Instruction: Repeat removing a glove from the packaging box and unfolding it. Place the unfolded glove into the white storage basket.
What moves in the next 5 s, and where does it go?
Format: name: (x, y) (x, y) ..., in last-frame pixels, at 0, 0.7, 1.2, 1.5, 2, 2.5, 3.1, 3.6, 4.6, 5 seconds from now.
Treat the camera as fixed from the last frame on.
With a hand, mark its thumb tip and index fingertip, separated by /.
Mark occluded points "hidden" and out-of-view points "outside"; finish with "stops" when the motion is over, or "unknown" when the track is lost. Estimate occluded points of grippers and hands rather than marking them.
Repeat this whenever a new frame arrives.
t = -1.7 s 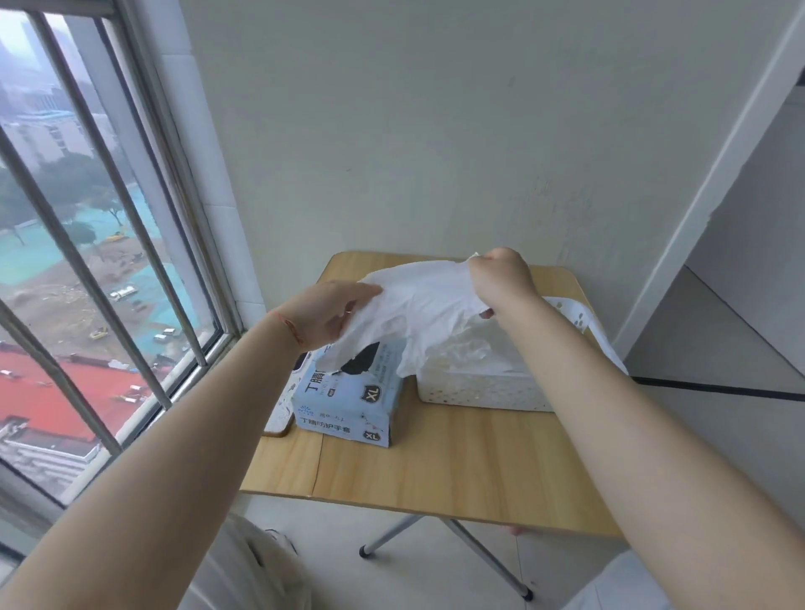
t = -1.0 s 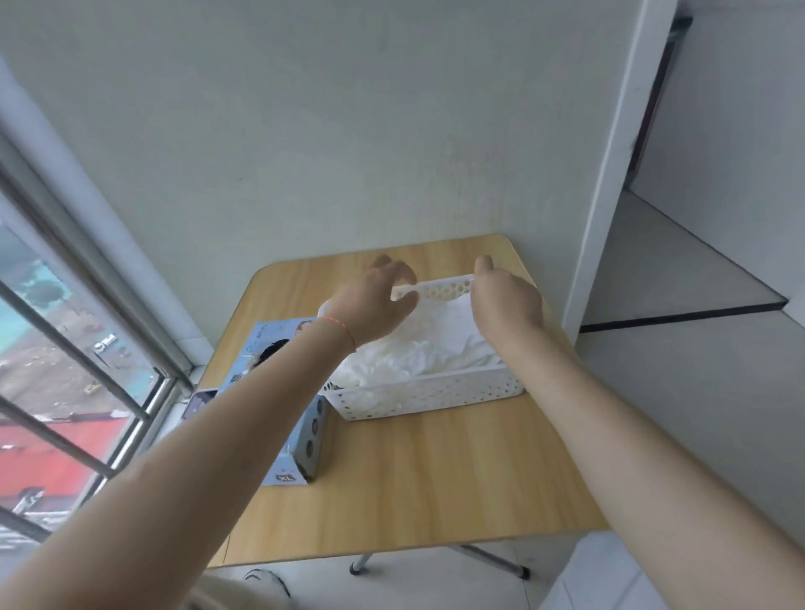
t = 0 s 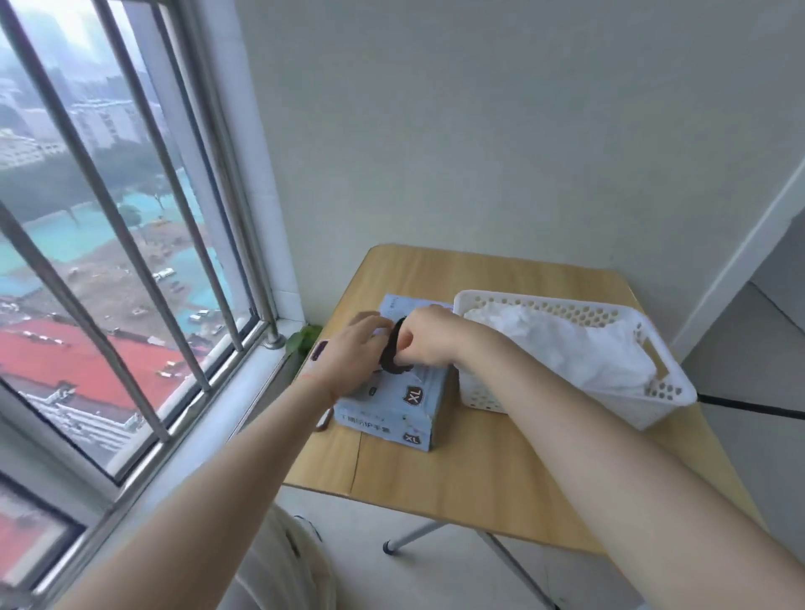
white disposable glove: hidden (400, 359) (400, 339) (400, 340) (397, 344) (398, 330) (419, 251) (435, 317) (448, 327) (413, 340)
left hand: (384, 333)/(396, 324) (413, 410)/(382, 313) (420, 386)/(378, 307) (423, 391)/(374, 310) (423, 394)/(370, 315) (425, 380)/(368, 306) (435, 378)/(378, 296) (418, 308)/(414, 309) (421, 329)/(447, 318) (400, 303)/(391, 313)
right hand: (399, 356)/(415, 364) (415, 334)/(417, 340) (402, 339)/(416, 326) (408, 307)/(409, 291) (411, 322)/(413, 327) (397, 305)/(430, 312) (445, 212)/(452, 223) (456, 261)/(470, 264) (429, 277)/(442, 281) (463, 259)/(456, 274)

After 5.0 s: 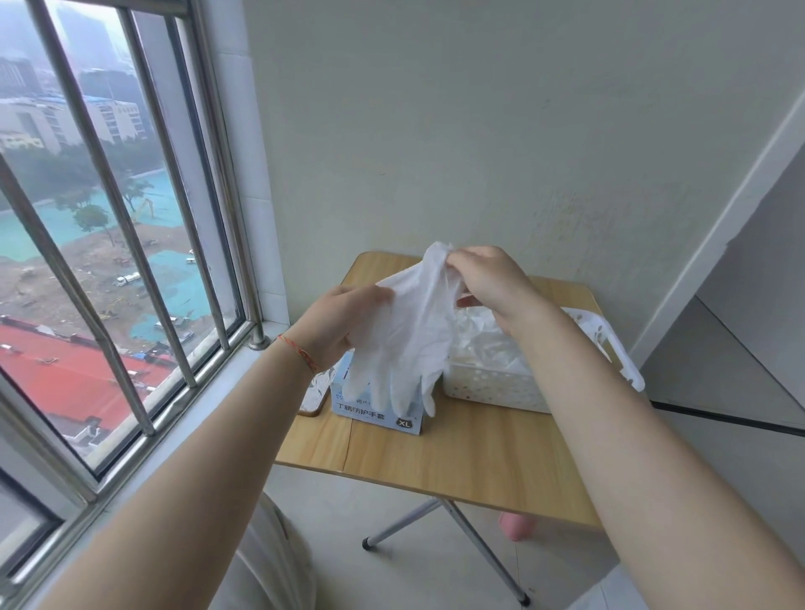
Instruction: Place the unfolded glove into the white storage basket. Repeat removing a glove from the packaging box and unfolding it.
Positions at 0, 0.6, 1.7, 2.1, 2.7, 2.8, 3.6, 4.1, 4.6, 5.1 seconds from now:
white disposable glove: (405, 330) (391, 331) (445, 308) (548, 312) (589, 337) (590, 338) (559, 341) (541, 334) stops
white disposable glove: hidden hidden hidden (404, 329) (404, 329) (404, 329) (404, 329) (404, 329) (395, 329) (389, 320)
left hand: (395, 296)/(387, 305) (382, 287)/(394, 298) (402, 285)/(390, 304) (488, 274)/(478, 279) (535, 364)/(522, 320) (536, 373)/(520, 327) (485, 375)/(501, 334) (448, 286)/(450, 295) (375, 313)/(384, 297) (382, 281)/(384, 283)
right hand: (450, 260)/(444, 273) (434, 275)/(433, 288) (486, 262)/(498, 281) (574, 303)/(572, 317) (603, 338)/(596, 317) (600, 339)/(594, 320) (521, 379)/(533, 342) (483, 297)/(489, 301) (403, 302)/(408, 309) (408, 294)/(412, 309)

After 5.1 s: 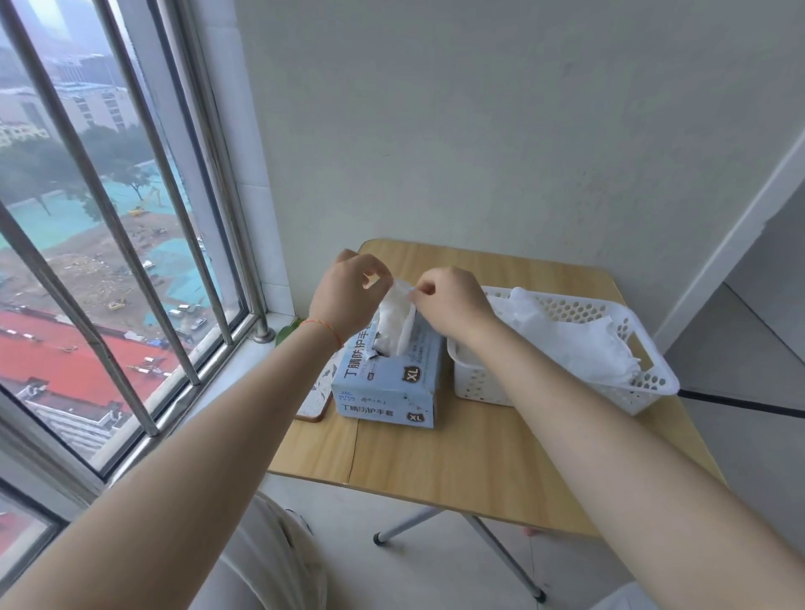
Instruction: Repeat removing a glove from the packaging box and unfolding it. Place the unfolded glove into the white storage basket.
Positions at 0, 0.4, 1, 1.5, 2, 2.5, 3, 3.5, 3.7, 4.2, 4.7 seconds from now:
white disposable glove: (395, 318) (399, 318) (401, 328) (403, 307) (410, 313) (416, 286) (442, 271) (456, 304) (446, 308) (391, 316) (411, 312)
left hand: (387, 276)/(389, 277) (415, 335)/(384, 281) (395, 318)/(381, 278) (394, 346)/(368, 304) (436, 370)/(375, 283) (426, 336)/(371, 280) (397, 336)/(387, 323) (392, 309)/(391, 285) (424, 287)/(446, 272) (382, 265)/(374, 273) (367, 287)/(370, 268)
right hand: (415, 289)/(419, 305) (405, 295)/(415, 303) (399, 314)/(442, 318) (438, 279)/(421, 269) (424, 281)/(429, 291) (445, 260)/(438, 258) (470, 236)/(458, 238) (467, 244)/(455, 244) (449, 263)/(440, 258) (380, 259)/(397, 262) (442, 273)/(428, 259)

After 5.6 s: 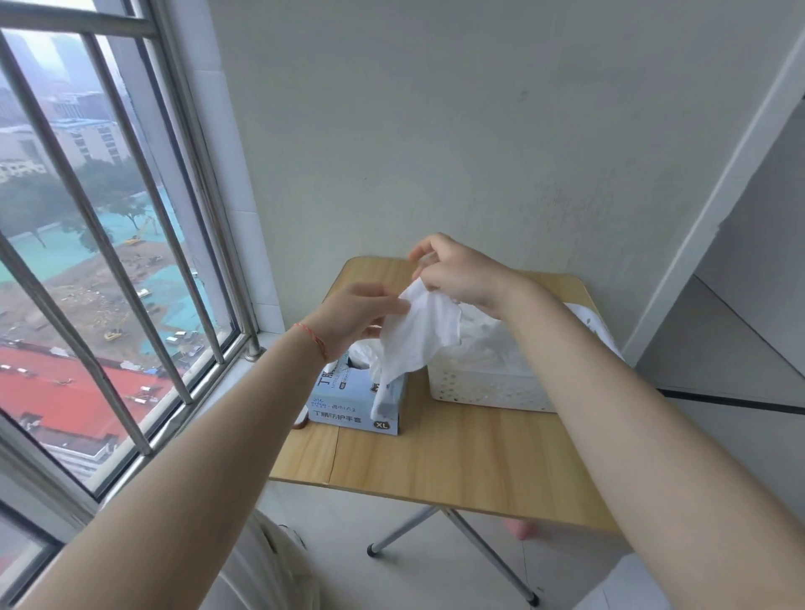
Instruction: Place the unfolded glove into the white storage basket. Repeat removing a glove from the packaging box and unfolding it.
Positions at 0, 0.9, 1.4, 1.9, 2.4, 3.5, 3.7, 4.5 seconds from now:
white disposable glove: (415, 333) (411, 332) (429, 313) (551, 307) (582, 334) (593, 327) (584, 329) (481, 311)
white disposable glove: (364, 353) (364, 353) (364, 353) (364, 353) (364, 353) (364, 353) (364, 353) (365, 319)
left hand: (409, 309)/(410, 308) (421, 301)/(406, 314) (389, 298)/(389, 312) (483, 304)/(471, 306) (501, 316)/(495, 313) (503, 364)/(495, 328) (503, 366)/(494, 330) (361, 322)/(356, 317)
right hand: (430, 278)/(409, 263) (445, 231)/(446, 231) (466, 271)/(479, 265) (555, 311)/(553, 309) (578, 325)/(578, 300) (523, 354)/(545, 322) (521, 356)/(544, 324) (385, 306)/(383, 296)

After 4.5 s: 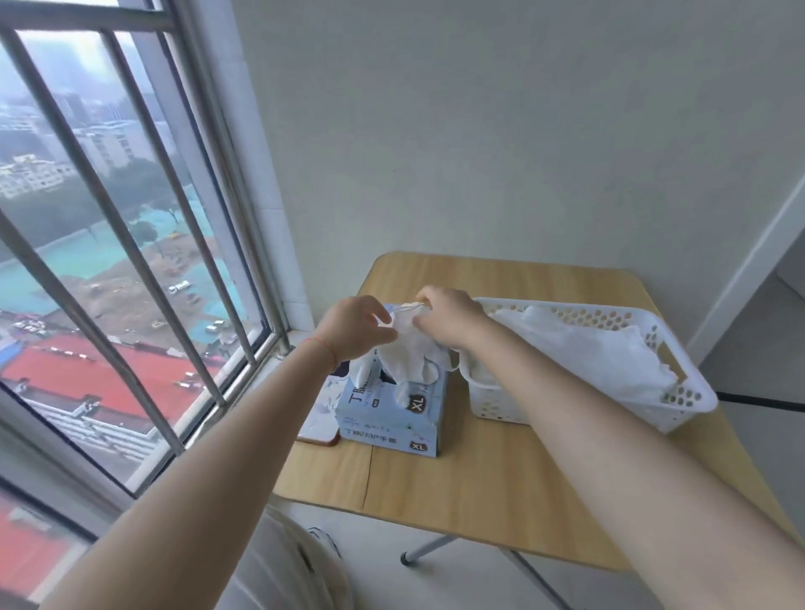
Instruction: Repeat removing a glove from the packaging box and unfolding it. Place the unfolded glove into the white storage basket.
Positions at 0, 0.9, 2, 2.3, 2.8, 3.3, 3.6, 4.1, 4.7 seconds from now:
white disposable glove: (402, 346) (433, 330) (616, 338) (662, 352) (646, 364) (635, 359) (649, 357) (606, 361) (606, 361)
left hand: (394, 331)/(388, 325) (433, 257)/(432, 267) (529, 295)/(527, 281) (576, 358)/(567, 321) (573, 372)/(566, 326) (555, 359)/(543, 316) (560, 355)/(549, 314) (523, 321)/(517, 292) (396, 346)/(390, 338)
right hand: (419, 313)/(418, 301) (450, 230)/(454, 246) (634, 326)/(621, 321) (642, 325)/(636, 321) (619, 331)/(615, 323) (633, 349)/(623, 328) (662, 338)/(648, 321) (569, 309)/(568, 302) (416, 331)/(413, 335)

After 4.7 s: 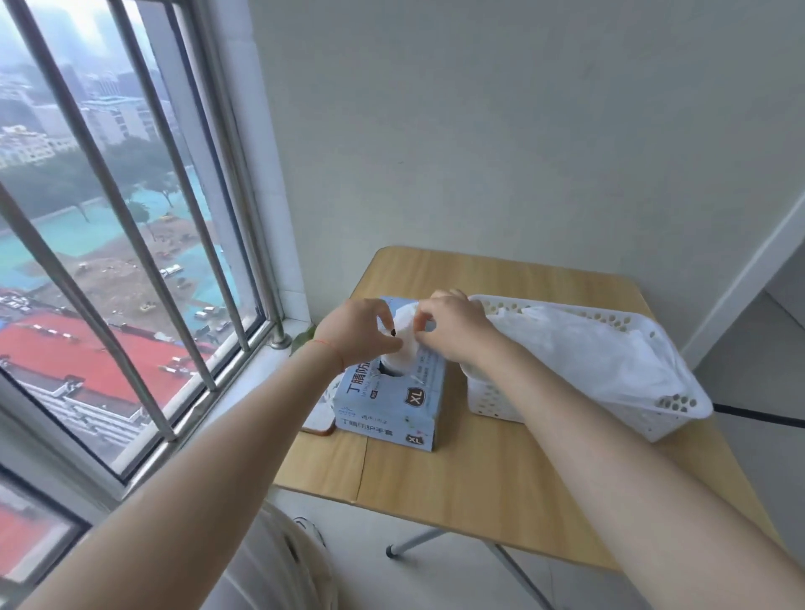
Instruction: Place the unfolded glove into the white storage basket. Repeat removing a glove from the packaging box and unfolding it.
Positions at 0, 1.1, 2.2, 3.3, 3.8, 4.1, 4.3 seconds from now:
white disposable glove: (404, 337) (406, 324) (422, 288) (433, 279) (427, 332) (405, 325) (426, 329)
left hand: (396, 339)/(390, 330) (409, 322)/(394, 302) (431, 391)/(402, 299) (431, 219)/(438, 232) (436, 266)/(451, 275) (394, 278)/(398, 287) (384, 330)/(384, 334)
right hand: (417, 325)/(414, 329) (427, 284)/(427, 288) (438, 255)/(447, 258) (461, 273)/(488, 217) (453, 273)/(420, 282) (456, 288)/(461, 289) (469, 250)/(470, 262)

